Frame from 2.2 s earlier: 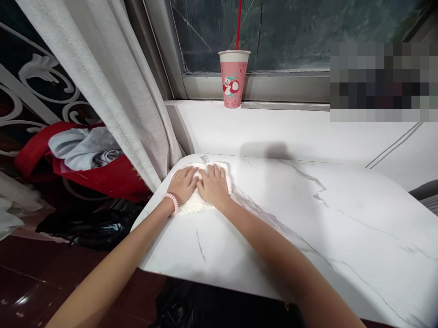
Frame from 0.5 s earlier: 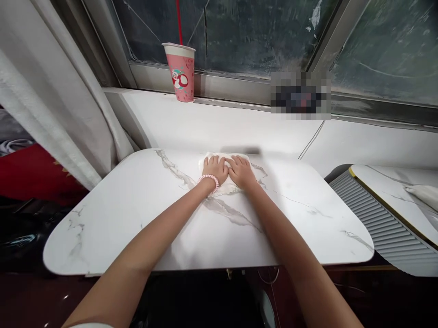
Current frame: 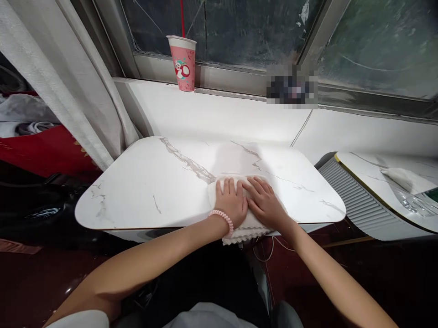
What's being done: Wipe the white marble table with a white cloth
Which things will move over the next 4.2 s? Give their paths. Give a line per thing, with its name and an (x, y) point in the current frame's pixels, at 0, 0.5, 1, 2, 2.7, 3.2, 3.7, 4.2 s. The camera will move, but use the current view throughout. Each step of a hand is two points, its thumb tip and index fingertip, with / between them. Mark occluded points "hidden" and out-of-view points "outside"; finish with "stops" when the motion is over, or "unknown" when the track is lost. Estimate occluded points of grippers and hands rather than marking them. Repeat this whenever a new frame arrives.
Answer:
white cloth: (241, 208) (254, 179) (250, 157) (282, 189) (303, 184) (277, 158) (269, 155) (267, 171)
left hand: (244, 196)/(239, 182) (256, 170)/(253, 162) (249, 148)/(246, 144) (286, 180)/(278, 168) (306, 176)/(299, 166) (279, 148)/(275, 145) (271, 147)/(269, 143) (268, 162)/(264, 155)
right hand: (248, 197)/(240, 183) (260, 170)/(253, 163) (253, 148)/(247, 144) (286, 180)/(280, 170) (308, 175)/(299, 169) (281, 148)/(276, 146) (273, 147)/(269, 143) (271, 163)/(266, 157)

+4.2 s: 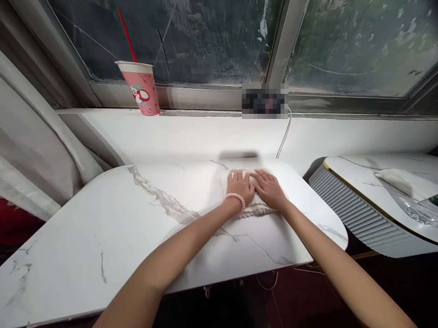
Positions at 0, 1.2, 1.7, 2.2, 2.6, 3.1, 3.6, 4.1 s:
white cloth: (252, 191) (200, 175) (189, 175) (164, 236) (126, 250) (139, 190) (121, 181) (87, 224)
left hand: (251, 182)/(247, 173) (197, 167)/(199, 162) (185, 168)/(188, 163) (157, 223)/(164, 207) (121, 237)/(133, 219) (138, 180)/(147, 173) (118, 171)/(127, 166) (82, 212)/(95, 199)
right hand: (254, 182)/(249, 175) (202, 167)/(198, 163) (191, 168)/(189, 162) (162, 225)/(166, 208) (124, 241)/(132, 218) (142, 180)/(144, 176) (121, 171)/(126, 167) (84, 212)/(96, 198)

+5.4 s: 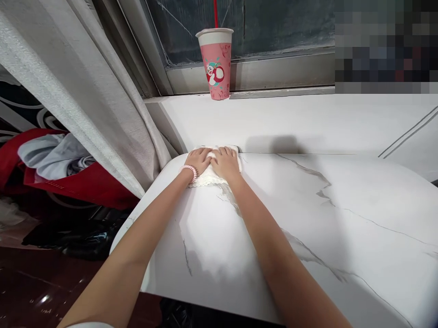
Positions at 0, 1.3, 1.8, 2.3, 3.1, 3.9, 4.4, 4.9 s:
white cloth: (213, 166) (242, 208) (244, 166) (250, 174) (291, 269) (284, 168) (292, 178) (347, 262)
left hand: (209, 155)/(211, 151) (239, 195)/(241, 183) (244, 155)/(246, 150) (249, 163)/(251, 157) (290, 247)/(286, 223) (283, 157)/(283, 152) (292, 166)/(291, 159) (347, 243)/(332, 214)
right hand: (213, 158)/(212, 153) (247, 199)/(243, 185) (250, 156)/(246, 151) (256, 166)/(253, 158) (297, 255)/(287, 226) (290, 160)/(285, 152) (300, 170)/(294, 160) (359, 253)/(341, 221)

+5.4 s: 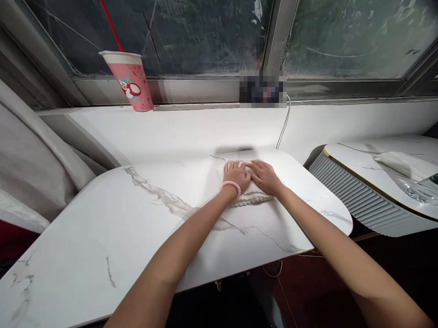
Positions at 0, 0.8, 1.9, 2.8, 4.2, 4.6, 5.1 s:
white cloth: (247, 182) (256, 165) (291, 212) (243, 164) (224, 222) (211, 176) (203, 167)
left hand: (247, 172)/(245, 166) (256, 157)/(253, 152) (293, 202)/(284, 187) (242, 152)/(242, 151) (221, 208)/(222, 196) (207, 167)/(209, 162) (198, 157)/(200, 153)
right hand: (251, 173)/(245, 165) (258, 157)/(254, 152) (296, 199)/(286, 189) (247, 152)/(242, 149) (226, 209)/(223, 197) (214, 167)/(209, 162) (203, 156)/(202, 154)

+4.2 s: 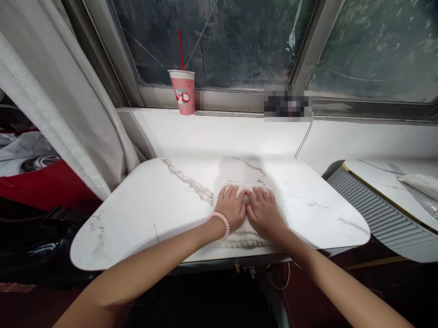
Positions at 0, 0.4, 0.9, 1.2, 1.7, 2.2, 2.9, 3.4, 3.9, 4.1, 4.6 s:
white cloth: (245, 214) (233, 175) (226, 166) (219, 176) (174, 232) (166, 186) (156, 175) (132, 224) (139, 216) (163, 181) (188, 174)
left hand: (243, 202)/(244, 192) (231, 166)/(232, 162) (223, 157)/(224, 154) (217, 167)/(218, 162) (170, 218)/(175, 203) (166, 176)/(173, 171) (154, 166)/(160, 163) (127, 214)/(135, 200) (135, 203)/(138, 193) (160, 172)/(162, 168) (185, 165)/(188, 161)
right hand: (248, 203)/(245, 193) (237, 167)/(232, 163) (228, 157)/(226, 155) (222, 167)/(219, 163) (173, 221)/(176, 202) (167, 177)/(172, 170) (156, 167)/(161, 161) (129, 217)/(138, 198) (139, 205)/(140, 194) (163, 173)/(163, 168) (189, 166)/(188, 161)

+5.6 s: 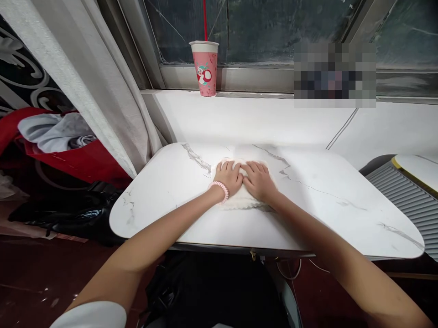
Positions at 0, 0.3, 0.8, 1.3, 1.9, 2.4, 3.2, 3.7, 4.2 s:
white cloth: (242, 184) (246, 162) (249, 153) (260, 186) (283, 192) (275, 161) (301, 186) (346, 220) (317, 177)
left hand: (239, 173)/(240, 166) (243, 152)/(243, 149) (247, 145)/(246, 142) (258, 175)/(256, 166) (282, 179)/(278, 171) (276, 151)/(275, 148) (303, 174)/(297, 166) (347, 208)/(337, 194) (318, 164)/(315, 161)
right hand: (245, 176)/(240, 167) (249, 154)/(244, 149) (252, 147)/(247, 142) (264, 177)/(258, 168) (287, 183)/(280, 172) (280, 154)/(275, 148) (307, 176)/(299, 167) (351, 211)/(339, 195) (323, 167)/(315, 161)

